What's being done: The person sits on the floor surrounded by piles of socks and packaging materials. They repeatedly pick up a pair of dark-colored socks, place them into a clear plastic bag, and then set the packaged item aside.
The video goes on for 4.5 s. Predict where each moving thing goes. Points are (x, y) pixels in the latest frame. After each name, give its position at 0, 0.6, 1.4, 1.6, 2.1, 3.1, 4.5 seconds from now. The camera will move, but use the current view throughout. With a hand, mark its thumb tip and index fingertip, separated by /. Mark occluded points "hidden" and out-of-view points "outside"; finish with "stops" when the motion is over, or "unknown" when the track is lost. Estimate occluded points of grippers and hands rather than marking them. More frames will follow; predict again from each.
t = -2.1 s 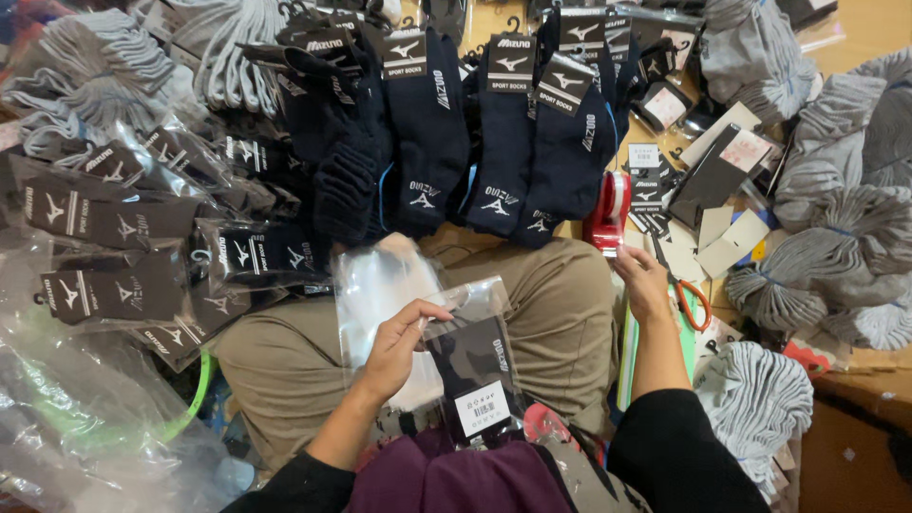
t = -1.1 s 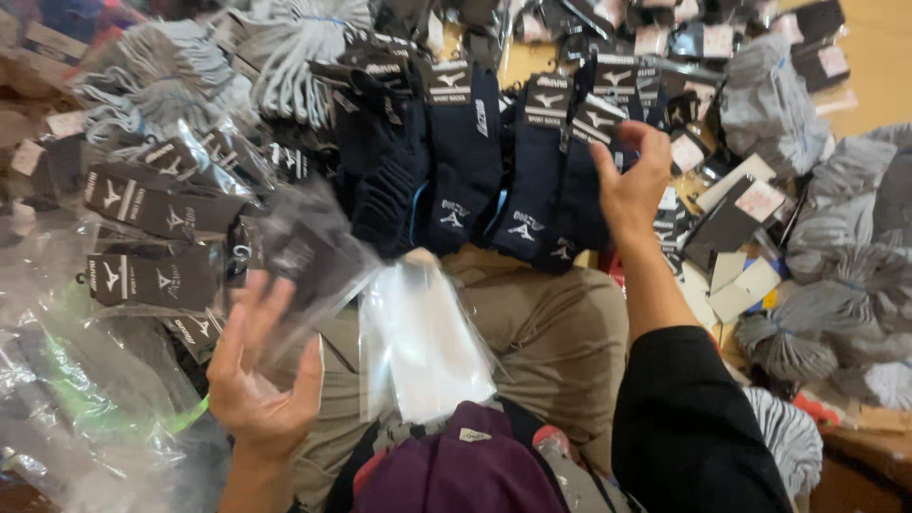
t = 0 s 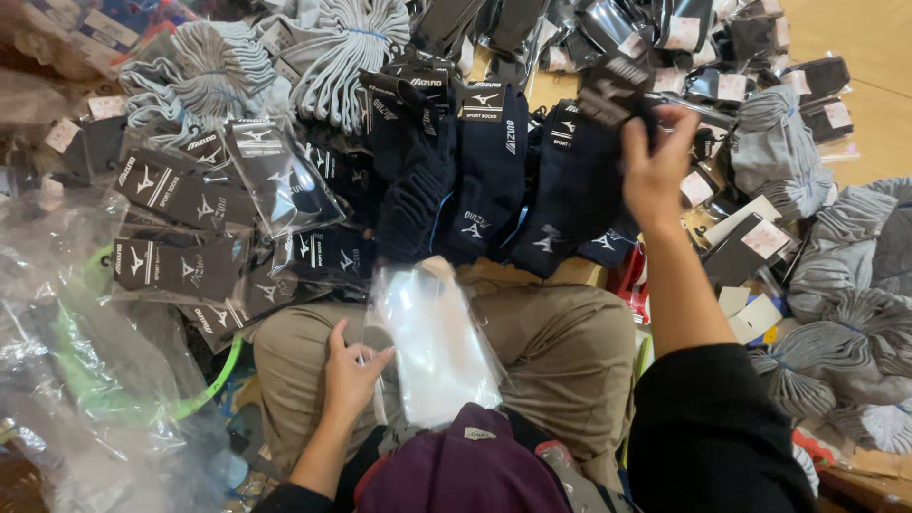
pair of navy Mizuno socks: (616, 135) (565, 188) (556, 193) (545, 214) (485, 335) (434, 280) (456, 264)
clear plastic bag: (435, 345) (420, 325) (426, 272) (394, 243) (355, 229) (373, 224) (436, 261)
left hand: (391, 358)/(347, 328) (397, 330)/(408, 336) (421, 284)/(423, 288) (381, 261)/(389, 271) (354, 235)/(370, 247) (374, 237)/(423, 211) (445, 280)/(494, 286)
right hand: (634, 137)/(659, 126) (577, 225)/(585, 214) (559, 207)/(584, 198) (558, 219)/(582, 199) (501, 352)/(484, 321) (458, 343)/(460, 328) (509, 368)/(500, 371)

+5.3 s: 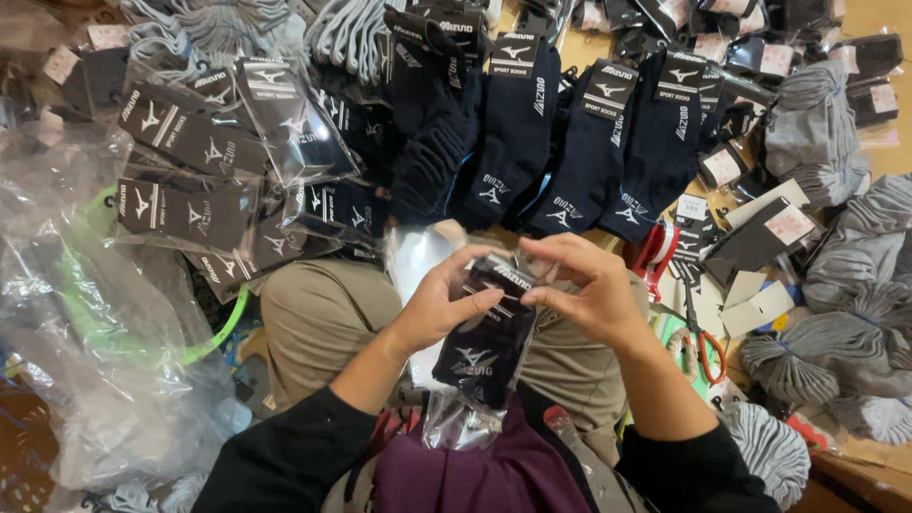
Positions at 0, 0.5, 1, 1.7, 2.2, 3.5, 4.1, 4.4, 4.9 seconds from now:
pair of navy Mizuno socks: (484, 335) (489, 334) (556, 298) (530, 368) (509, 363) (244, 142) (231, 135) stops
clear plastic bag: (482, 346) (485, 348) (556, 298) (531, 358) (511, 349) (244, 142) (231, 135) stops
pair of navy Mizuno socks: (591, 150) (591, 150) (591, 150) (591, 150) (591, 150) (594, 150) (592, 152) (582, 203) (577, 206)
left hand: (503, 302)/(505, 255) (523, 306)/(523, 261) (528, 360)/(515, 309) (526, 319)/(540, 305) (483, 300)/(509, 302) (355, 268)/(329, 238) (403, 298)/(391, 311) (415, 320)/(403, 324) (423, 289)/(426, 291)
right hand: (521, 309)/(526, 252) (529, 290)/(536, 274) (612, 235)/(615, 236) (586, 322)/(574, 315) (654, 278)/(661, 276) (554, 246)/(563, 229) (580, 237)/(580, 219) (600, 217)/(605, 214) (581, 228)/(604, 212)

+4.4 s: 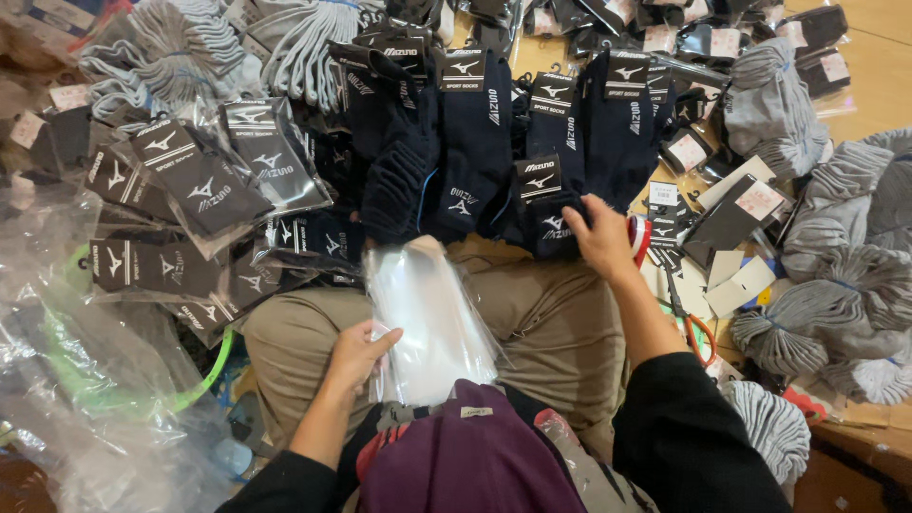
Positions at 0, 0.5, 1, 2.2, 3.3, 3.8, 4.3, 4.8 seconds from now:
pair of navy Mizuno socks: (549, 207) (545, 210) (530, 286) (443, 260) (493, 291) (469, 336) (492, 334) (519, 292)
clear plastic bag: (425, 325) (425, 316) (337, 240) (406, 220) (496, 300) (469, 351) (492, 344) (523, 307)
left hand: (402, 341)/(390, 346) (401, 311)/(405, 312) (309, 251)/(321, 256) (417, 278)/(475, 265) (428, 272)/(457, 268) (469, 298)/(467, 261) (502, 324)/(490, 273) (477, 313)/(493, 333)
right hand: (569, 218)/(574, 214) (553, 231)/(573, 212) (543, 276)/(540, 249) (460, 342)/(444, 299) (528, 405)/(506, 400) (492, 303)/(486, 251) (531, 258)/(534, 258) (549, 335)/(527, 314)

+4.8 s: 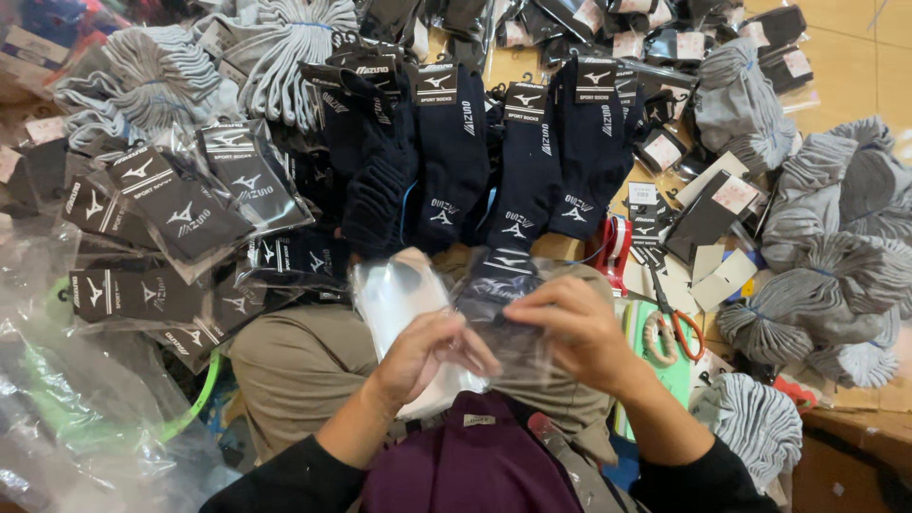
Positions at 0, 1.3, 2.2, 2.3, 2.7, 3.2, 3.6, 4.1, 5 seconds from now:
pair of navy Mizuno socks: (502, 299) (493, 377) (281, 242) (211, 212) (247, 194) stops
clear plastic bag: (506, 313) (491, 365) (281, 242) (211, 212) (247, 194) stops
pair of navy Mizuno socks: (591, 147) (591, 147) (592, 147) (592, 145) (592, 152) (580, 201) (570, 205) (444, 330) (429, 285)
clear plastic bag: hidden (423, 328) (423, 328) (423, 328) (423, 328) (418, 336) (420, 310) (323, 261) (372, 204)
left hand: (462, 323)/(479, 341) (456, 331)/(480, 328) (300, 318)/(270, 288) (322, 323)/(309, 291) (391, 353)/(373, 349) (385, 351)/(381, 360) (393, 305)/(397, 313) (369, 252)/(379, 265) (395, 265)/(462, 251)
right hand: (532, 340)/(509, 320) (601, 310)/(604, 311) (570, 260)/(575, 235) (588, 248)/(578, 225) (606, 229)/(609, 212) (593, 215)/(603, 217) (580, 230)/(602, 216) (475, 351)/(453, 320) (451, 340)/(441, 330)

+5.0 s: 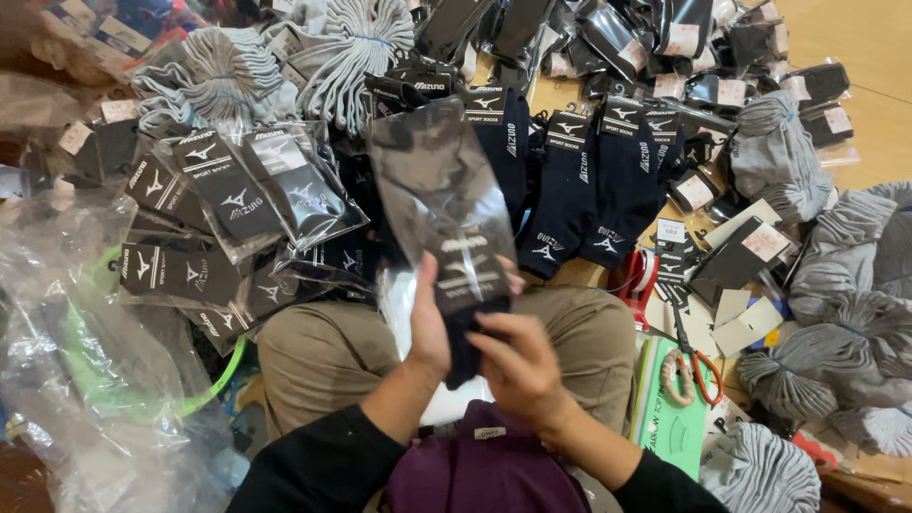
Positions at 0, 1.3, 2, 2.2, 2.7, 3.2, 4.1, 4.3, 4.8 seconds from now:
pair of navy Mizuno socks: (470, 292) (449, 331) (496, 366) (537, 359) (530, 351) (512, 393) (511, 391) (500, 381) (479, 369)
clear plastic bag: (445, 207) (447, 342) (491, 377) (518, 379) (533, 329) (518, 374) (512, 375) (500, 368) (477, 355)
left hand: (432, 271)/(498, 265) (441, 300)/(436, 289) (515, 360)/(508, 308) (515, 403)/(504, 395) (501, 348)/(499, 308) (484, 337)/(508, 337) (495, 357)/(502, 337) (489, 352)/(499, 332) (455, 347)/(425, 295)
right hand: (480, 350)/(473, 338) (458, 429)/(456, 423) (530, 302)/(534, 302) (605, 268)/(607, 278) (562, 354)/(561, 325) (625, 314)/(622, 307) (645, 355)/(650, 354) (653, 372)/(658, 376) (511, 345)/(538, 348)

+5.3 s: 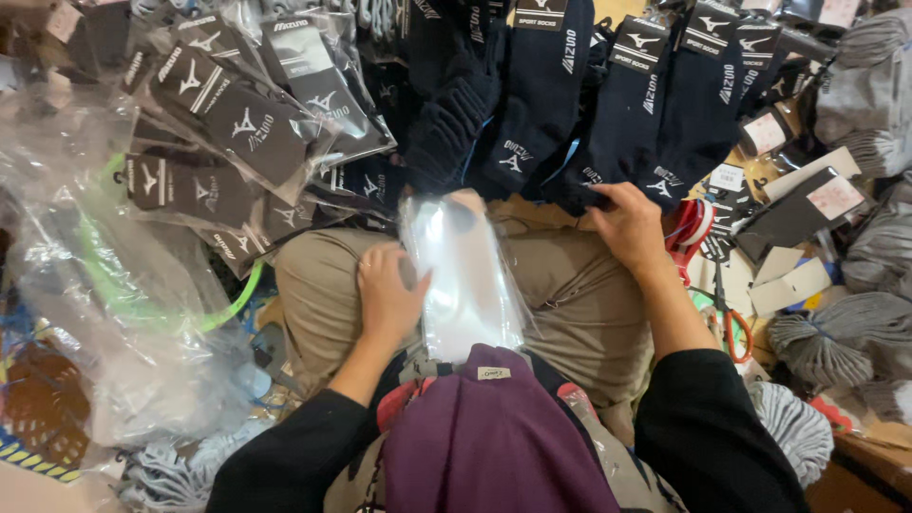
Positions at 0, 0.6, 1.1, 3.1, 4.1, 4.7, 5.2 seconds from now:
pair of navy Mizuno socks: (621, 117) (617, 168) (613, 178) (536, 227) (540, 376) (578, 294) (658, 359)
clear plastic bag: (459, 278) (466, 279) (457, 212) (531, 238) (509, 349) (534, 308) (581, 328)
left hand: (423, 281)/(407, 263) (428, 271)/(419, 283) (418, 208)/(424, 215) (486, 214)/(516, 219) (534, 289)/(530, 262) (496, 327)/(517, 311) (525, 285)/(548, 268)
right hand: (594, 217)/(595, 198) (620, 181)/(631, 183) (606, 202)/(633, 195) (532, 344)/(516, 341) (548, 259)/(554, 263) (569, 336)/(556, 281) (611, 292)/(602, 274)

